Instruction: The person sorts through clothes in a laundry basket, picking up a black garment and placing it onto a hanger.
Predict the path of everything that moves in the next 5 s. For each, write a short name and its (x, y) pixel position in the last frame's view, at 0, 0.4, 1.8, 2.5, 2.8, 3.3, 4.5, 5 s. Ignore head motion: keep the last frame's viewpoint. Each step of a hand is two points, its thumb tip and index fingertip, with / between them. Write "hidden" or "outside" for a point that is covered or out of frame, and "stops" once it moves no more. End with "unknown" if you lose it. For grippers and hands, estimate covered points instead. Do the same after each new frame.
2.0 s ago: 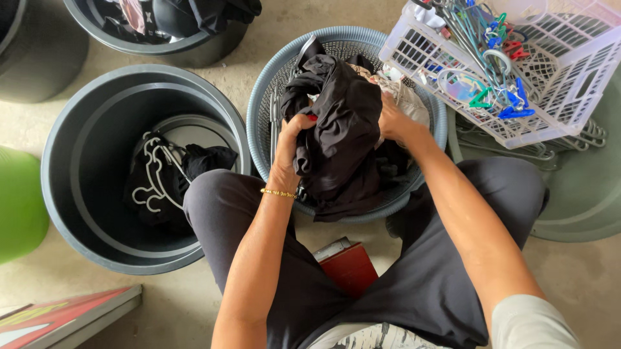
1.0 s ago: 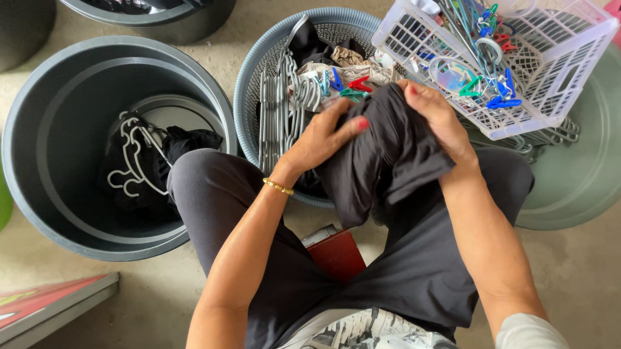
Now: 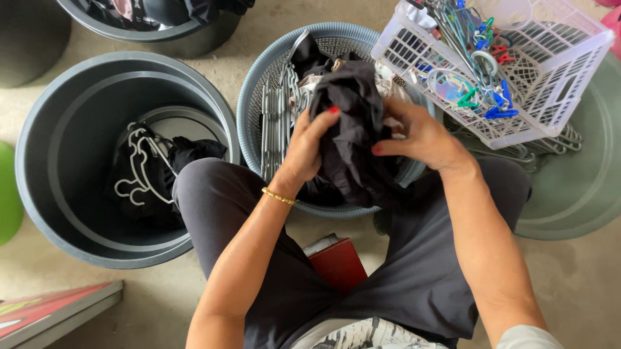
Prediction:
black garment: (352, 134) (356, 154) (333, 142) (348, 140) (334, 153) (377, 146) (360, 147) (381, 130)
left hand: (334, 116)/(338, 101) (342, 122)/(350, 100) (275, 91)/(301, 88) (303, 98)/(314, 91) (308, 93)/(334, 100) (341, 112)/(346, 111) (299, 90)/(359, 95) (321, 91)/(345, 94)
right hand: (379, 147)/(384, 120) (369, 155)/(369, 105) (383, 129)/(379, 126) (415, 113)/(421, 106) (356, 150)/(351, 122) (429, 107)/(427, 107) (415, 109)/(420, 90) (446, 88)/(440, 84)

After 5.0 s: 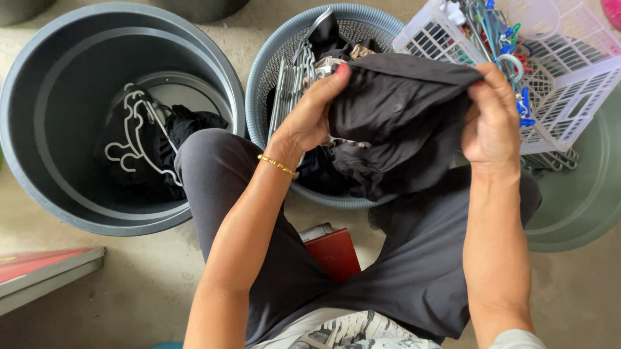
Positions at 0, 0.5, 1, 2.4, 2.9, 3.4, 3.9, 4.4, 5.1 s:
black garment: (398, 121) (416, 121) (401, 128) (394, 124) (404, 125) (421, 131) (379, 137) (390, 145) (375, 144)
left hand: (343, 70)/(365, 78) (343, 84)/(335, 62) (335, 78)/(366, 87) (353, 80)/(364, 89) (352, 85)/(346, 83) (384, 134)/(379, 132) (352, 100)/(365, 107) (391, 138)/(385, 99) (371, 132)/(381, 114)
right hand: (471, 85)/(467, 80) (516, 76)/(504, 70) (465, 114)/(457, 92) (544, 68)/(529, 75) (557, 89)/(541, 88) (564, 75)/(546, 79) (416, 122)/(427, 110) (435, 102)/(439, 101) (451, 121)/(457, 133)

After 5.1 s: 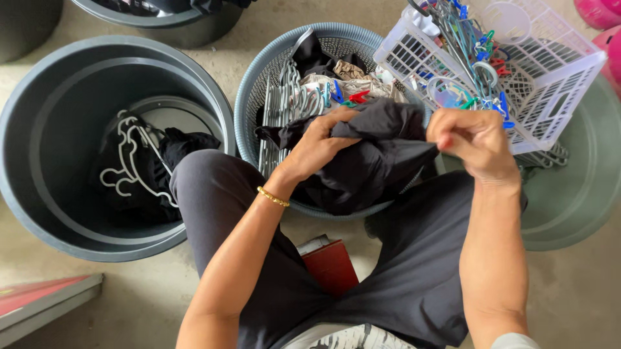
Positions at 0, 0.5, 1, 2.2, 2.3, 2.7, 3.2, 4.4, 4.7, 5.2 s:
black garment: (364, 155) (363, 174) (352, 153) (383, 150) (373, 147) (420, 141) (355, 134) (342, 158) (339, 151) (376, 143)
left hand: (359, 144)/(368, 126) (373, 156)/(372, 131) (350, 110)/(341, 114) (369, 149)/(369, 114) (368, 155)/(373, 113) (359, 138)/(355, 109) (305, 96)/(326, 89) (323, 115)/(335, 110) (290, 99)/(301, 94) (350, 143)/(341, 111)
right hand: (434, 130)/(441, 141) (398, 137)/(402, 132) (384, 143)/(397, 125) (446, 87)/(445, 92) (404, 127)/(425, 88) (471, 82)/(460, 70) (385, 136)/(411, 104) (394, 132)/(400, 132) (402, 134)/(398, 127) (451, 97)/(457, 96)

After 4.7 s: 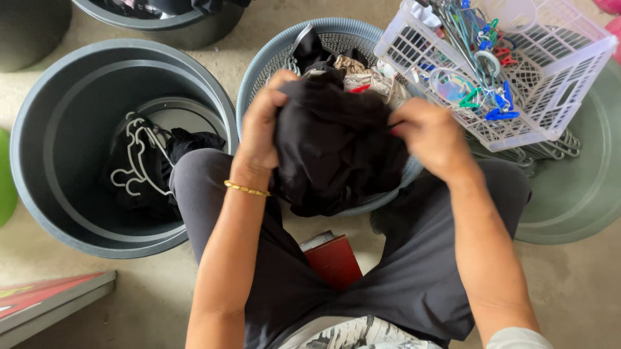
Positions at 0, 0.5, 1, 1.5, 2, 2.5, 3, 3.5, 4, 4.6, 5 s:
black garment: (335, 143) (372, 134) (351, 142) (353, 150) (351, 151) (353, 155) (351, 153) (392, 130) (385, 123) (396, 101) (408, 108)
left hand: (282, 92)/(294, 87) (344, 135)/(335, 103) (326, 98)/(340, 99) (315, 95)/(310, 86) (357, 124)/(344, 123) (360, 136)/(349, 124) (338, 110)/(338, 119) (293, 82)/(294, 83) (418, 226)/(437, 180) (333, 28)/(353, 19) (383, 16)/(381, 5)
right hand: (399, 125)/(396, 117) (448, 84)/(455, 83) (443, 89)/(458, 79) (409, 126)/(420, 122) (405, 130)/(413, 128) (382, 119)/(384, 121) (401, 108)/(409, 109) (471, 112)/(490, 102) (471, 61)/(466, 77) (482, 69)/(477, 66) (482, 82)/(490, 67)

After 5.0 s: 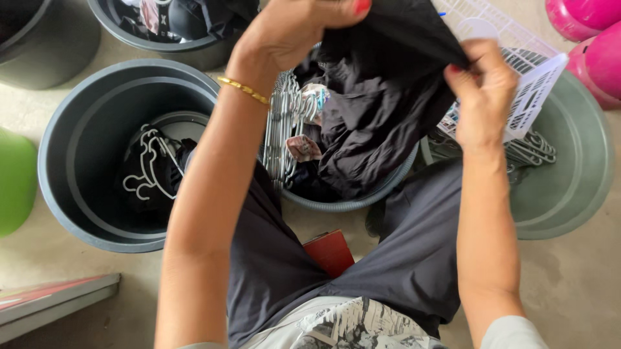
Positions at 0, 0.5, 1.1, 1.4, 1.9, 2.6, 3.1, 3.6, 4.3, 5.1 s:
black garment: (383, 92) (415, 107) (373, 130) (351, 115) (361, 123) (379, 97) (350, 120) (356, 128) (343, 138) (357, 134)
left hand: (356, 8)/outside (402, 78)/(394, 71) (397, 99)/(400, 79) (317, 52)/(335, 32) (345, 93)/(333, 71) (360, 133)/(354, 104) (292, 104)/(299, 96) (313, 119)/(309, 102) (336, 96)/(338, 97) (333, 144)/(321, 130)
right hand: (446, 68)/(452, 54) outside (431, 61)/(424, 52) (389, 85)/(397, 83) (398, 76)/(402, 66) (441, 69)/(415, 58) (403, 87)/(412, 59) (409, 90)/(410, 69) (376, 100)/(376, 93) (399, 94)/(398, 77)

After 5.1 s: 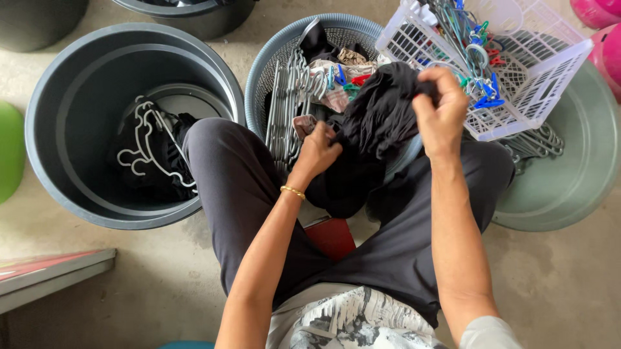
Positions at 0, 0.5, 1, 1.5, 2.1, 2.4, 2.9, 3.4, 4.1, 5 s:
black garment: (369, 136) (353, 139) (370, 130) (386, 136) (352, 126) (364, 141) (344, 142) (337, 112) (339, 116) (337, 121)
left hand: (342, 144)/(331, 130) (354, 123)/(348, 84) (297, 106)/(295, 98) (296, 112)/(297, 114) (381, 130)/(379, 120) (338, 80)/(351, 92) (353, 85)/(368, 88) (317, 72)/(345, 49) (350, 85)/(339, 62) (316, 58)/(339, 57)
right hand: (416, 97)/(416, 81) (373, 120)/(372, 98) (468, 70)/(450, 75) (460, 65)/(459, 43) (385, 134)/(404, 50) (420, 95)/(422, 81) (406, 59)/(398, 45) (345, 82)/(346, 65) (385, 74)/(378, 68) (385, 76)/(380, 58)

